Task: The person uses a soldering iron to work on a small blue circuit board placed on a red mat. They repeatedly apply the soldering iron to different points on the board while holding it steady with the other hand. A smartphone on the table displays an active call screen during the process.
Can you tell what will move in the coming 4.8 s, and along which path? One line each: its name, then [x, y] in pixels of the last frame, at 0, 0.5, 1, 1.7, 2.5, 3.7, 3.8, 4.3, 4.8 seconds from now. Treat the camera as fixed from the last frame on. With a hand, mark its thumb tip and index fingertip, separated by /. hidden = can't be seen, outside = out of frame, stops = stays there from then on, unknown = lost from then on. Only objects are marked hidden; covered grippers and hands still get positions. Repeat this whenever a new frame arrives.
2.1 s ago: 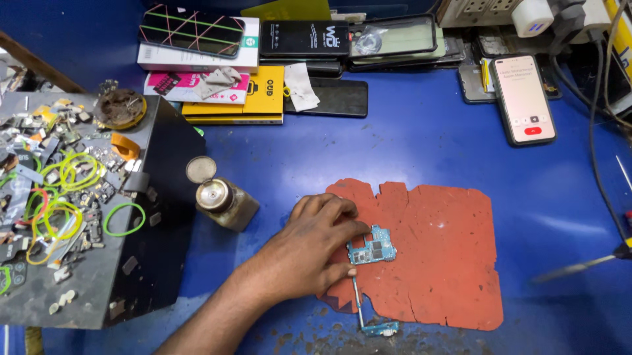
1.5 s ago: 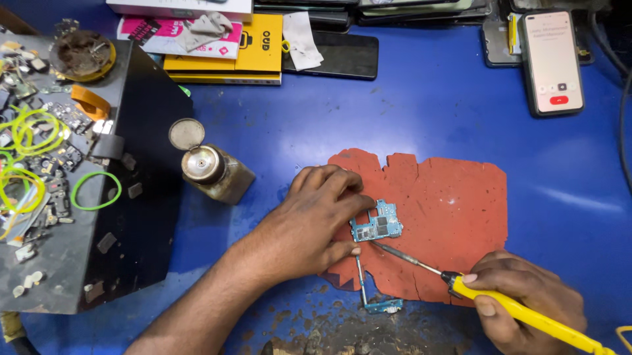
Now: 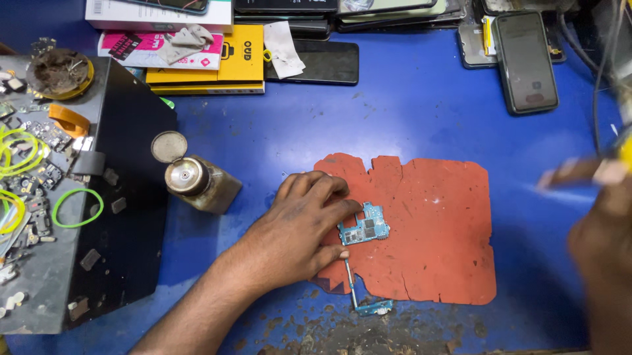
yellow soldering iron: [625, 150] [605, 16] outside [523, 212] [496, 230] [492, 227] stops
left hand: [341, 256]/[356, 209] [341, 255]/[356, 208] [340, 253]/[359, 205] [365, 235]/[374, 195] [358, 238]/[372, 189] stops
right hand: [579, 179]/[589, 159] [567, 65]/[567, 34] [612, 73]/[613, 54] [513, 209]/[502, 200] [473, 228]/[471, 220] stops

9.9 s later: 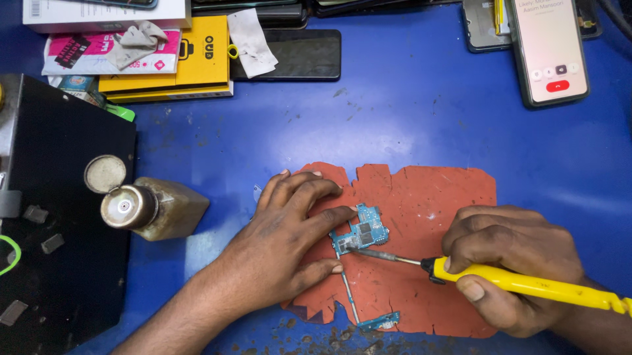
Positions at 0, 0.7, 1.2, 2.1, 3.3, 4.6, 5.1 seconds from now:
yellow soldering iron: [488, 275] [490, 275] [487, 275] [486, 274] [485, 273] [580, 187] [485, 275]
right hand: [461, 272]/[460, 260] [463, 272]/[463, 261] [461, 273]/[461, 262] [459, 270]/[457, 260] [460, 268]/[459, 256] [546, 190]/[538, 183] [463, 276]/[462, 255]

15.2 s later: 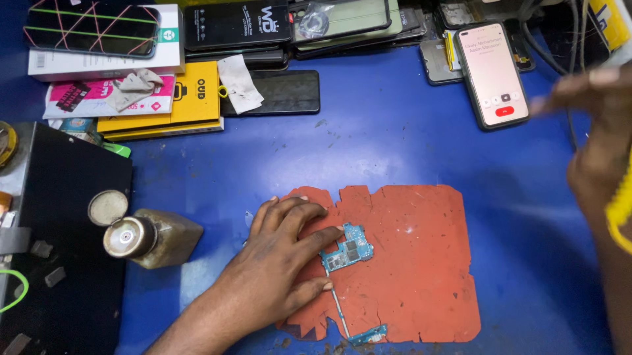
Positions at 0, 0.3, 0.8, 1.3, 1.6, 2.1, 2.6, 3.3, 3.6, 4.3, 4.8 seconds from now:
yellow soldering iron: [624, 192] outside [547, 23] [627, 33] [596, 43] [588, 42] [588, 43] [569, 50] [577, 48] [596, 41] [603, 38]
right hand: [567, 110]/[579, 79] [508, 58]/[522, 18] [513, 79]/[514, 47] [561, 80]/[586, 60] [548, 89]/[561, 70] [540, 89]/[555, 67] [541, 89]/[557, 66] [532, 97]/[539, 73] [533, 94]/[546, 73] [553, 92]/[564, 67] [560, 92]/[571, 67]

